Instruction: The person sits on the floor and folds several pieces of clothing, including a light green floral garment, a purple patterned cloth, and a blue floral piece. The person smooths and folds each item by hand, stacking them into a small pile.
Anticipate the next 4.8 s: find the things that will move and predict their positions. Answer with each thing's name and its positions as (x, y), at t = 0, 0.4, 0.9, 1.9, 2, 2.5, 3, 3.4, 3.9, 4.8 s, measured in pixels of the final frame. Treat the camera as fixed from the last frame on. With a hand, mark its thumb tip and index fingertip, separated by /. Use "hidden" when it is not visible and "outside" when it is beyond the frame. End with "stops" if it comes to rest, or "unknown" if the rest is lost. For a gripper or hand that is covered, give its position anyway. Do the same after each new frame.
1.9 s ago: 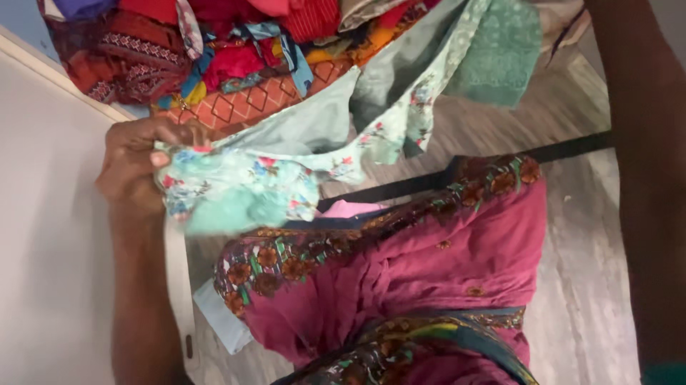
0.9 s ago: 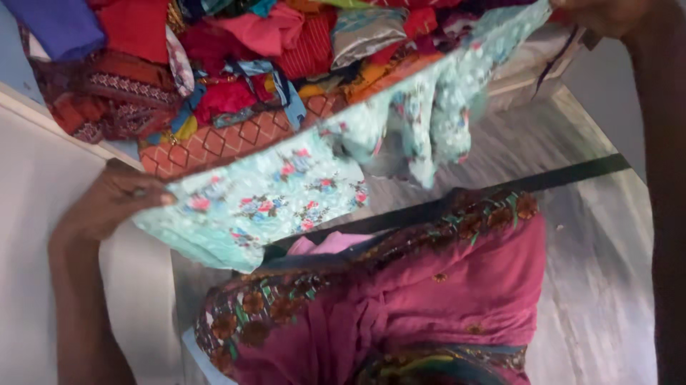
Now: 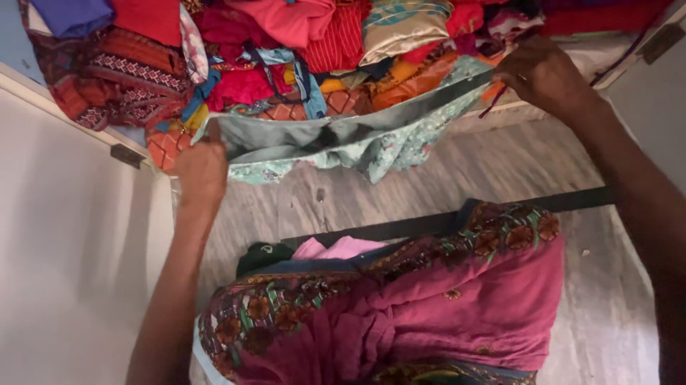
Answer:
light green floral blouse: (343, 144) (340, 143) (348, 163) (337, 145) (325, 140) (357, 99) (389, 115) (394, 193) (345, 211) (376, 196)
left hand: (220, 141)/(209, 124) (250, 117)/(199, 78) (239, 123)/(209, 108) (293, 124)/(284, 104) (259, 129)/(263, 108) (323, 154)/(334, 124) (352, 203)/(366, 183) (342, 197)/(361, 195) (330, 118)/(338, 117) (312, 152)/(322, 137)
right hand: (501, 80)/(503, 72) (486, 57)/(487, 43) (490, 87)/(491, 81) (356, 121)/(353, 91) (380, 99)/(372, 79) (381, 39)/(367, 30) unknown

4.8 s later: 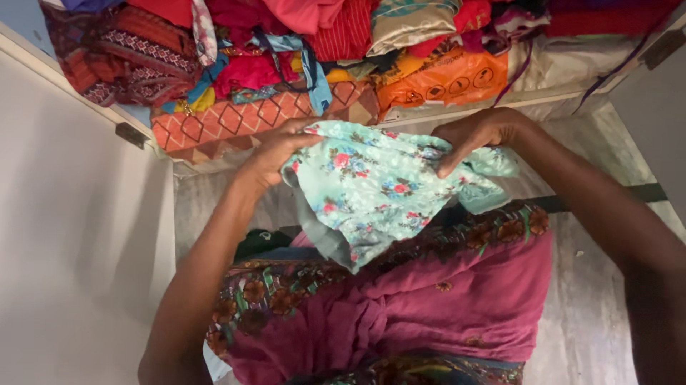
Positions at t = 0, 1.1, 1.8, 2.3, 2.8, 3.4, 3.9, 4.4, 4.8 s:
light green floral blouse: (381, 187) (409, 169) (348, 148) (381, 152) (371, 157) (414, 147) (405, 136) (375, 104) (389, 127)
left hand: (319, 140)/(330, 127) (320, 207)/(320, 186) (200, 91)/(267, 103) (268, 133)/(314, 137) (220, 146)/(238, 143) (368, 146)/(347, 119) (300, 81)/(308, 56) (263, 74)/(264, 53) (253, 155)/(253, 149)
right hand: (442, 173)/(430, 166) (484, 26)/(475, 41) (509, 80)/(429, 79) (412, 151)/(385, 144) (529, 98)/(470, 94) (493, 81)/(412, 94) (568, 48)/(476, 69) (464, 41)/(456, 33) (354, 206)/(346, 196)

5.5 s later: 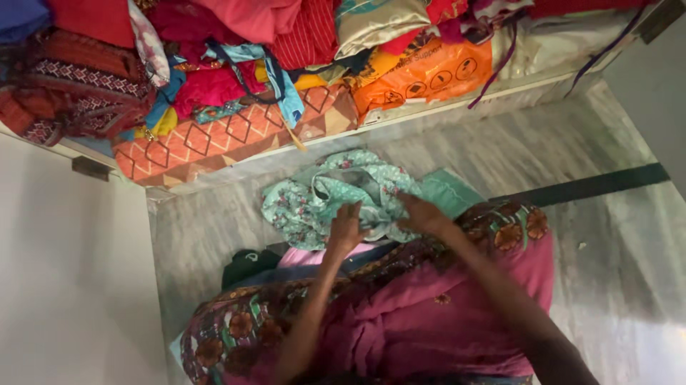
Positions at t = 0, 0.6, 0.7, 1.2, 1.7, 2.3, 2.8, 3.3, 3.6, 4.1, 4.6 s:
light green floral blouse: (354, 198) (320, 187) (336, 189) (373, 211) (373, 212) (385, 212) (396, 205) (385, 212) (374, 218) (386, 212) (396, 212)
left hand: (365, 228)/(358, 204) (199, 216)/(199, 210) (224, 237)/(234, 230) (307, 213)/(310, 205) (325, 253)/(319, 239) (363, 197)/(358, 187) (346, 205)/(331, 181) (353, 202)/(353, 191) (297, 203)/(296, 189) (338, 212)/(324, 201) (356, 206)/(356, 198)
right hand: (399, 227)/(397, 197) (436, 172)/(434, 164) (456, 165)/(451, 155) (430, 202)/(420, 185) (412, 213)/(403, 194) (372, 193)/(362, 193) (405, 168)/(380, 175) (401, 182)/(377, 190) (403, 199)/(395, 190) (414, 178)/(402, 175) (418, 177)/(412, 169)

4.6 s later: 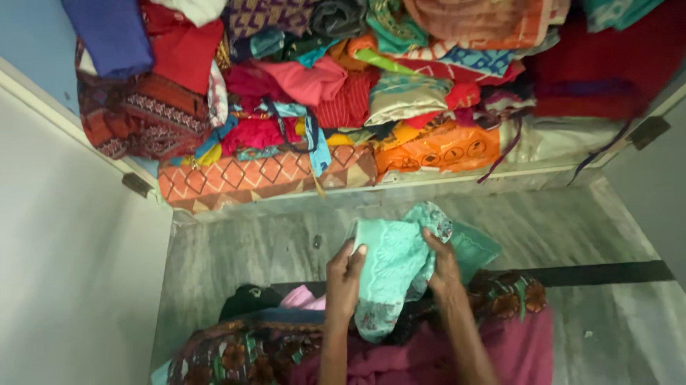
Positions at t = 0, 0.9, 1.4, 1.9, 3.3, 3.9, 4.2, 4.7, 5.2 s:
light green floral blouse: (402, 262) (408, 294) (404, 259) (416, 300) stops
purple and gold patterned blouse: (268, 15) (268, 15) (268, 15) (268, 15) (356, 233) (372, 300) (367, 297) (345, 309) (345, 315)
left hand: (365, 249)/(367, 242) (388, 287)/(382, 278) (371, 157)/(371, 150) outside (291, 156)/(284, 136) (403, 215)/(395, 181) (372, 209)/(375, 195) (355, 220)/(365, 212) (368, 229)/(365, 216)
right hand: (425, 233)/(420, 225) (416, 263)/(405, 251) (395, 235)/(393, 229) (393, 246)/(393, 232) (443, 204)/(441, 199) (418, 184)/(421, 181) (419, 195)/(423, 171) (401, 212)/(397, 200) (393, 222)/(393, 206)

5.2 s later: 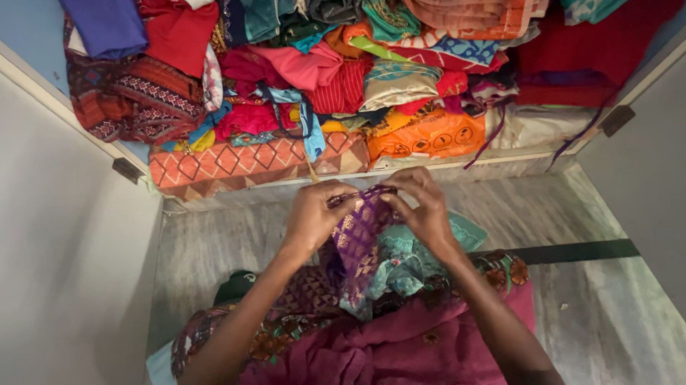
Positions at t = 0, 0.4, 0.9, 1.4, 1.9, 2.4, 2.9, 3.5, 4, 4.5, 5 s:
light green floral blouse: (407, 262) (407, 262) (407, 262) (407, 262) (407, 262) (394, 256) (407, 211) (397, 211) (366, 217) (331, 232) (385, 237)
purple and gold patterned blouse: (348, 246) (344, 254) (327, 256) (334, 251) (335, 240) (329, 227) (324, 277) (327, 274) (309, 284) (296, 286) (313, 254)
left hand: (359, 202)/(356, 190) (360, 214)/(355, 212) (340, 221)/(348, 187) (328, 210)/(356, 175) (321, 203)/(323, 160) (303, 205)/(286, 151) (332, 240)/(338, 225) (334, 212)/(343, 214) (273, 196)/(284, 190) (273, 192)/(292, 190) (311, 201)/(316, 185)
right hand: (382, 198)/(382, 182) (389, 206)/(388, 199) (384, 247)/(387, 236) (378, 240)/(386, 216) (394, 229)/(393, 205) (390, 257)/(389, 251) (452, 177)/(434, 170) (446, 182)/(429, 177) (442, 189)/(439, 186) (406, 216)/(410, 195) (376, 238)/(390, 221)

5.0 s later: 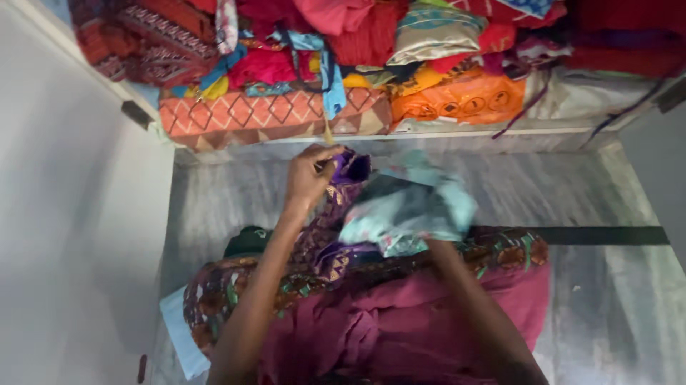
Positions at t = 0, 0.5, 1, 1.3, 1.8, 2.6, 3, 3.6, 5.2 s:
light green floral blouse: (407, 209) (432, 205) (426, 208) (426, 207) (433, 162) (396, 225) (396, 224) (392, 212) (508, 146)
purple and gold patterned blouse: (334, 219) (340, 193) (341, 179) (338, 212) (343, 224) (331, 237) (326, 221) (337, 244) (338, 215)
left hand: (336, 164)/(343, 147) (337, 150)/(332, 93) (349, 64)/(344, 51) (341, 133)/(341, 115) (352, 163)/(335, 132) (388, 173)/(381, 151) (388, 181)/(373, 151) (348, 179)/(353, 167) (349, 214)/(332, 184)
right hand: (397, 208)/(413, 192) (412, 215)/(426, 209) (403, 225)/(412, 228) (402, 239)/(414, 238) (469, 126)/(451, 120) (405, 165)/(407, 172) (391, 170)/(382, 172) (422, 179)/(413, 164) outside

